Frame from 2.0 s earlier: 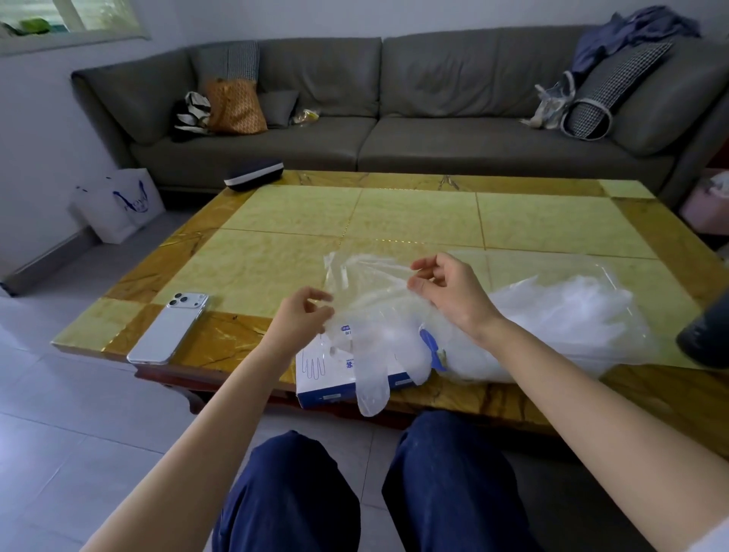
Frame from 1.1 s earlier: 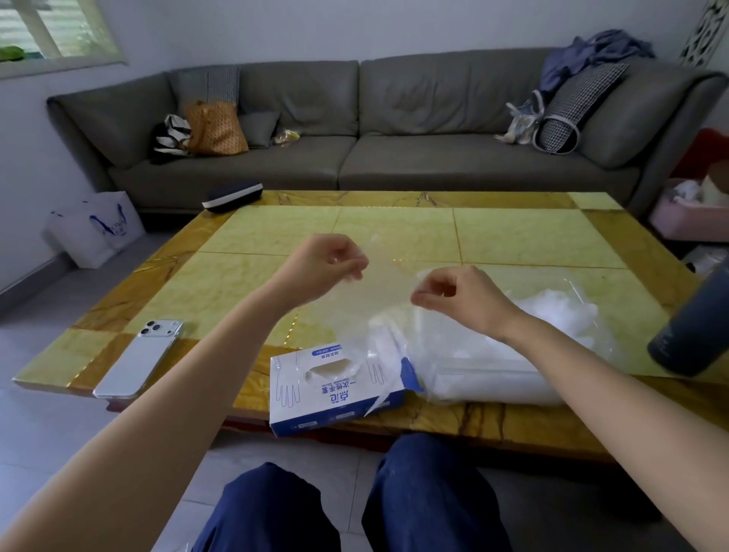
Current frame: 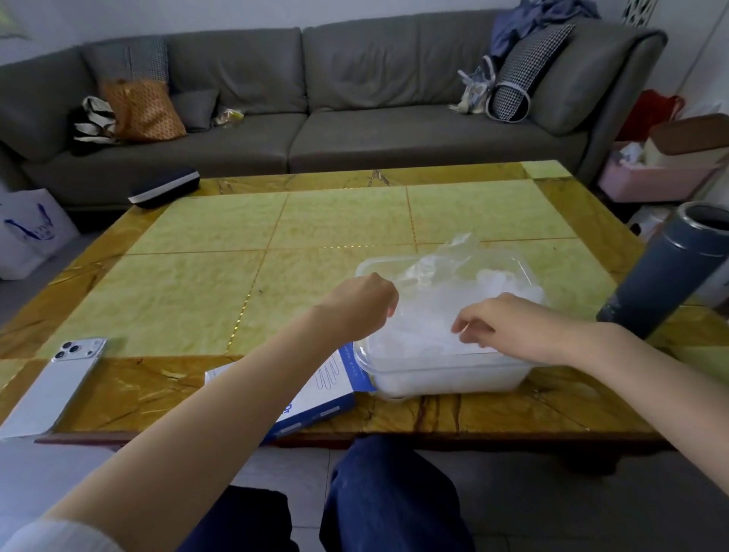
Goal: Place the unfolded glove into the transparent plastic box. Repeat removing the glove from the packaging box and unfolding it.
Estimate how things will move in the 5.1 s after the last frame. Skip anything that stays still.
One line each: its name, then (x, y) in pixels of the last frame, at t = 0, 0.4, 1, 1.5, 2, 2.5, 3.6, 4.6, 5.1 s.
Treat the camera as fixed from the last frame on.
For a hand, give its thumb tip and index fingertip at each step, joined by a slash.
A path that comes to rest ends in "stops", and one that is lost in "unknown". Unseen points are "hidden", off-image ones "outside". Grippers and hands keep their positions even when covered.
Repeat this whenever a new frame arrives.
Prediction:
clear disposable plastic glove: (433, 290) (442, 315) (441, 323) hidden hidden hidden hidden hidden hidden
clear disposable plastic glove: hidden hidden hidden hidden hidden (279, 366) (284, 364) (279, 318) (289, 332)
left hand: (372, 296)/(388, 307) (421, 339)/(419, 304) (397, 352)/(408, 313) (291, 335)/(291, 322) (277, 409)/(265, 363) (278, 408)/(261, 360) (275, 409)/(274, 382) (290, 307)/(296, 304) (269, 337)/(270, 343)
right hand: (459, 331)/(450, 331) (455, 335)/(445, 311) (475, 344)/(451, 310) (322, 322)/(296, 307) (288, 375)/(290, 372) (291, 341)/(295, 351) (296, 330)/(309, 357) (254, 297)/(278, 289) (306, 315)/(313, 281)

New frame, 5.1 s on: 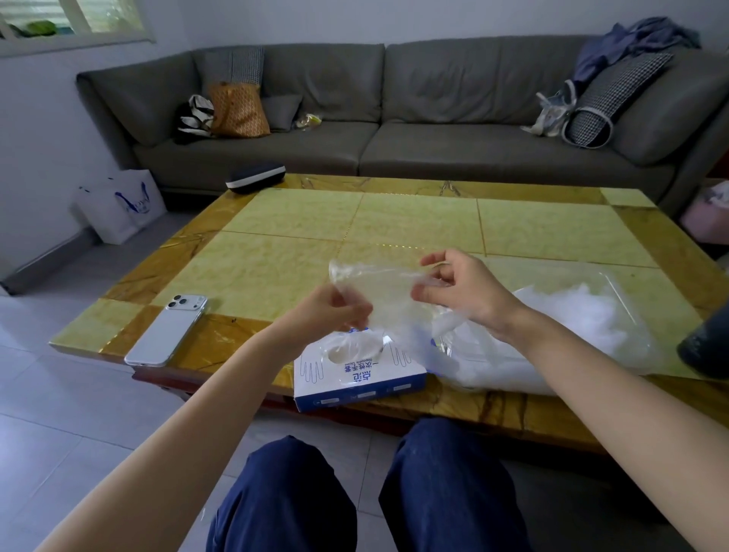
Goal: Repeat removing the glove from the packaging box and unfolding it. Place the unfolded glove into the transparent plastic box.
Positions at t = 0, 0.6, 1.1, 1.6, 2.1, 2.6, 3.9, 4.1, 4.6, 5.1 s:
clear disposable plastic glove: (390, 305) (439, 332) (532, 208) (520, 305) (527, 313) (508, 327) hidden hidden hidden hidden
clear disposable plastic glove: hidden hidden hidden hidden hidden hidden hidden (359, 337) (381, 286) (385, 296)
left hand: (371, 307)/(371, 312) (417, 299)/(419, 294) (495, 194)/(492, 191) (492, 329)/(493, 326) (498, 290)/(517, 290) (466, 343)/(484, 313) (357, 378)/(337, 335) (357, 380)/(334, 332) (337, 333)/(336, 319) (376, 306)/(383, 303)
right hand: (408, 292)/(416, 264) (430, 318)/(412, 256) (586, 190)/(574, 181) (562, 312)/(530, 308) (540, 303)/(528, 297) (552, 339)/(517, 329) (358, 341)/(366, 350) (375, 319)/(376, 326) (406, 248)/(408, 258) (412, 283)/(415, 288)

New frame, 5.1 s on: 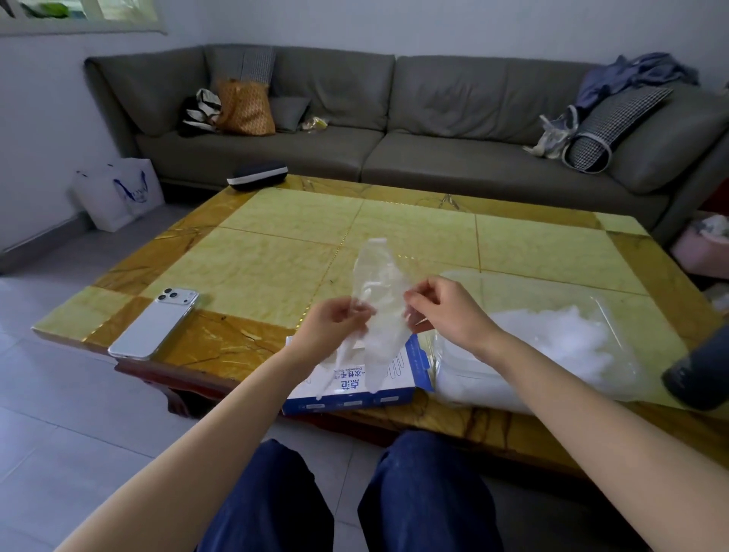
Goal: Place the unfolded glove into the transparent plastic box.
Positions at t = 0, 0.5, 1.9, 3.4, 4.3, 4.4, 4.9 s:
clear disposable plastic glove: (378, 305) (371, 288) (554, 235) (500, 340) hidden hidden hidden
left hand: (368, 314)/(375, 312) (357, 297)/(375, 275) (505, 213)/(507, 209) (453, 354)/(475, 334) (319, 363)/(317, 341) (320, 372)/(315, 345) (320, 374)/(315, 343)
right hand: (406, 294)/(408, 299) (393, 282)/(375, 314) (619, 242)/(595, 226) (551, 365)/(505, 339) (344, 354)/(334, 347) (340, 358)/(339, 360) (338, 357)/(337, 368)

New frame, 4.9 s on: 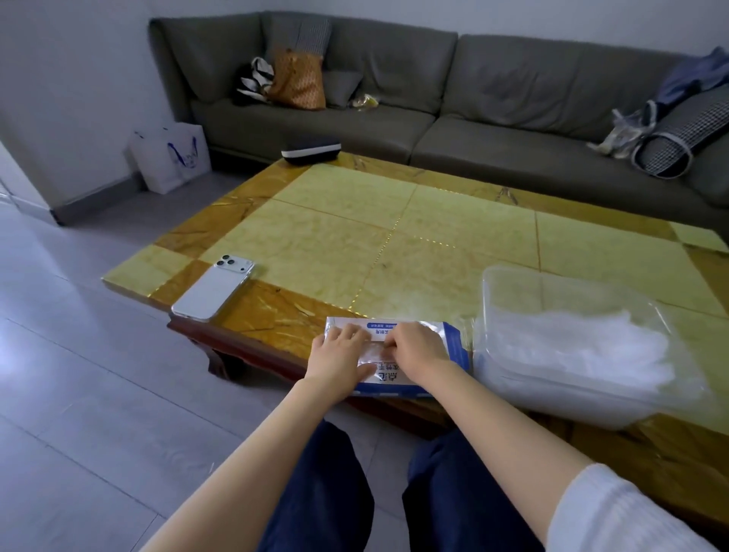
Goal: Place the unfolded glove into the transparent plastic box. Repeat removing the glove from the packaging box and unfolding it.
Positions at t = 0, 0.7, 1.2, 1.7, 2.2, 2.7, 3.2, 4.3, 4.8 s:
clear disposable plastic glove: hidden (385, 327) (404, 308) (423, 295) (427, 302) (422, 308) (420, 326) (511, 264) (526, 259)
left hand: (375, 358)/(371, 327) (376, 358)/(365, 325) (376, 357)/(365, 323) (381, 305)/(371, 273) (421, 279)/(418, 279) (409, 280)/(415, 279) (418, 299)/(424, 293) (410, 273)/(418, 268) (527, 255)/(541, 232)
right hand: (394, 343)/(391, 354) (386, 341)/(399, 330) (438, 271)/(435, 261) (460, 262)/(466, 260) (460, 265)/(458, 265) (413, 290)/(429, 255) (419, 283)/(425, 281) (545, 210)/(544, 207) (548, 247)/(511, 246)

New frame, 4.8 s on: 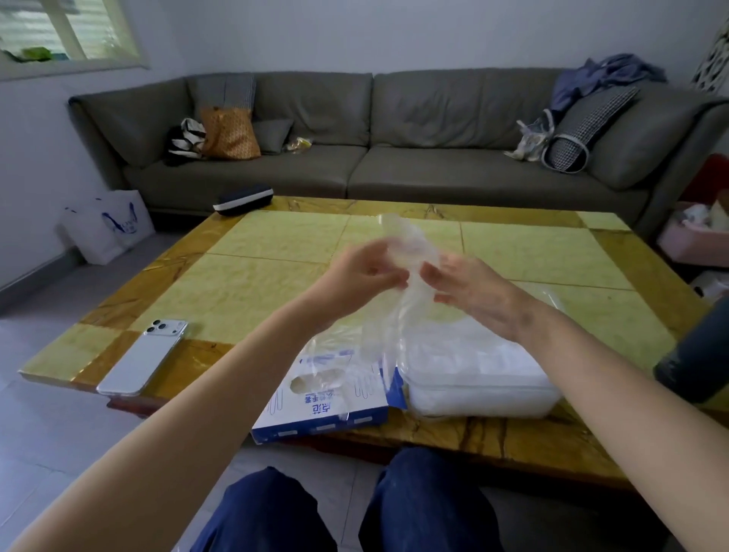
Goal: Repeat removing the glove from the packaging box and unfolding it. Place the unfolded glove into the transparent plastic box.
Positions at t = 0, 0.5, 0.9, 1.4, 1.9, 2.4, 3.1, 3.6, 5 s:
clear disposable plastic glove: (408, 279) (435, 291) (447, 290) (500, 244) (471, 318) (469, 349) hidden hidden hidden
clear disposable plastic glove: (336, 353) (336, 353) (336, 353) (336, 353) (336, 353) (336, 353) (336, 353) (321, 354) (489, 207)
left hand: (408, 275)/(417, 251) (404, 293)/(416, 264) (456, 255)/(458, 256) (467, 265)/(472, 243) (425, 303)/(441, 318) (430, 370)/(447, 338) (319, 345)/(317, 321) (305, 378)/(295, 347) (433, 208)/(441, 205)
right hand: (411, 267)/(400, 268) (456, 292)/(459, 277) (465, 291)/(467, 255) (531, 258)/(532, 252) (472, 320)/(466, 329) (488, 365)/(466, 344) (342, 339)/(324, 319) (353, 349)/(351, 349) (541, 199)/(516, 196)

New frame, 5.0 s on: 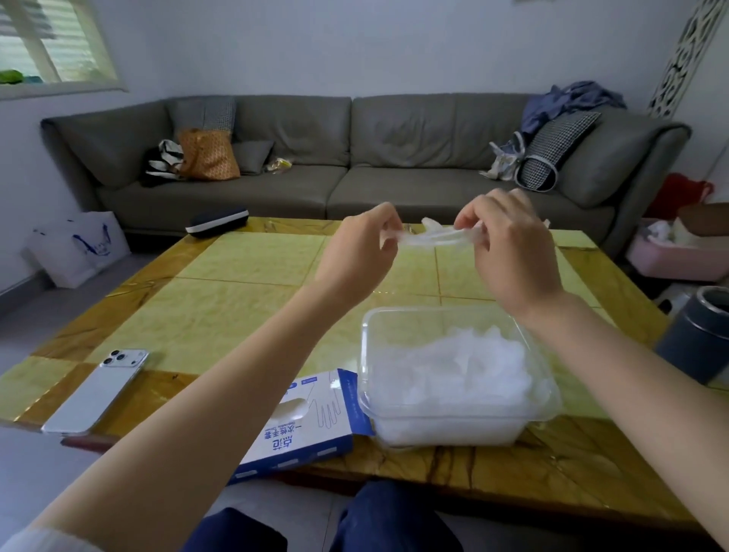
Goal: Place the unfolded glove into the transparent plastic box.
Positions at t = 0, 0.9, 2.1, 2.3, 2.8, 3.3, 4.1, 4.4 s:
clear disposable plastic glove: (439, 236) (444, 370) hidden hidden hidden hidden hidden hidden
left hand: (387, 236)/(395, 233) (416, 394)/(420, 369) (270, 439)/(260, 388) stops
right hand: (491, 226)/(466, 224) (464, 387)/(439, 366) (282, 404)/(272, 392) (292, 408)/(287, 413) (289, 406)/(295, 414) (282, 406)/(291, 395) (288, 364)/(296, 367) (293, 359)/(290, 370)

